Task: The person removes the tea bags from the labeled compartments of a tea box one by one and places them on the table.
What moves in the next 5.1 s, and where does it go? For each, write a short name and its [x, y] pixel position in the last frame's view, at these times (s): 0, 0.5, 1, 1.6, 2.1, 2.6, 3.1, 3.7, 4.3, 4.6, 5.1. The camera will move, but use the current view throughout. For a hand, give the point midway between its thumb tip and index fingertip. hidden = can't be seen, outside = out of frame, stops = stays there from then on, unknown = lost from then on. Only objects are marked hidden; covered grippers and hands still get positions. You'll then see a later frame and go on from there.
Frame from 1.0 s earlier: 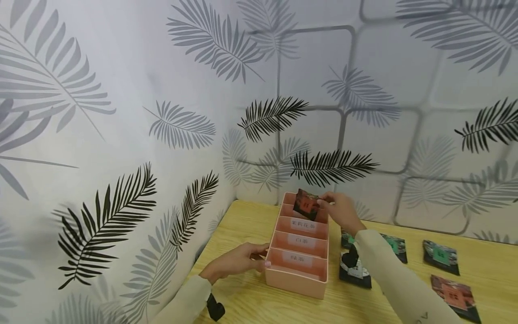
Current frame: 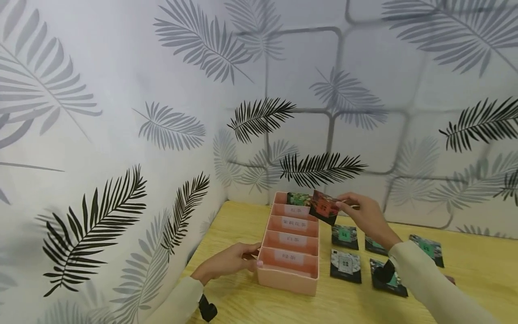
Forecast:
red tea bag: [325, 208] [337, 224] [346, 247] [348, 280] [350, 301] stops
right hand: [331, 199] [343, 213] [353, 233] [353, 262] [354, 278] [353, 281] [354, 284] [354, 280] [350, 258] [343, 244] [329, 227]

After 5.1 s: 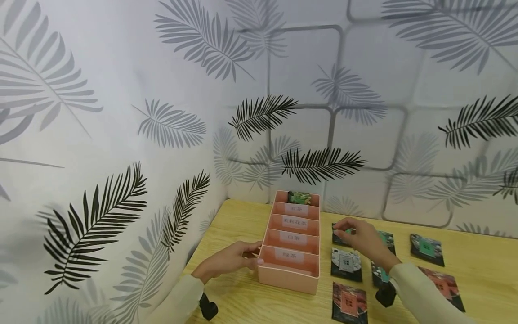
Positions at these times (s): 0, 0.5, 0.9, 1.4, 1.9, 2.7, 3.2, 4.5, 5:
light green tea bag: [299, 198] [299, 198] [299, 198] [299, 198] [299, 198] [306, 194] [323, 202] [364, 250] [377, 266]
right hand: [329, 225] [313, 205] [308, 197] [305, 197] [303, 198] [314, 187] [331, 191] [368, 232] [381, 245]

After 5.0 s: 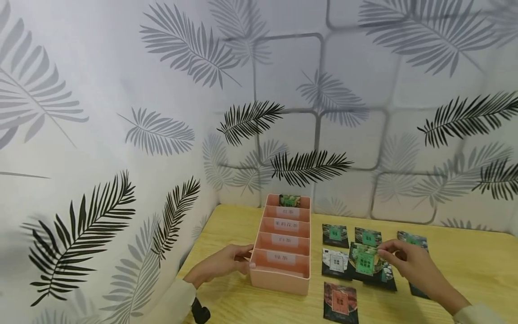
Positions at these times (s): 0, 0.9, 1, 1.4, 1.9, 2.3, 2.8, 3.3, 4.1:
light green tea bag: [365, 263] [383, 298] [384, 301] [390, 308] [390, 312] [390, 313] [390, 314] [390, 313] [382, 305]
right hand: [368, 242] [382, 272] [383, 274] [390, 280] [388, 286] [387, 289] [387, 290] [387, 287] [368, 239]

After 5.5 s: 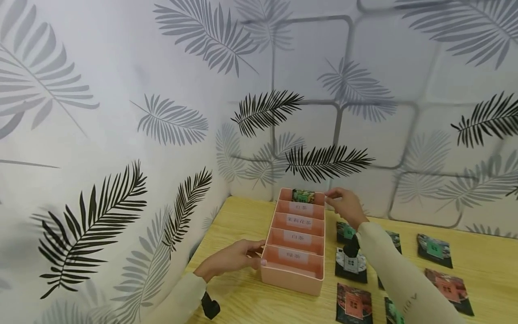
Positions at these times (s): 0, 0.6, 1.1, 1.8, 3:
light green tea bag: [303, 196] [304, 196] [305, 197] [333, 197] [410, 262]
right hand: [320, 194] [310, 191] [310, 193] [341, 186] [409, 239]

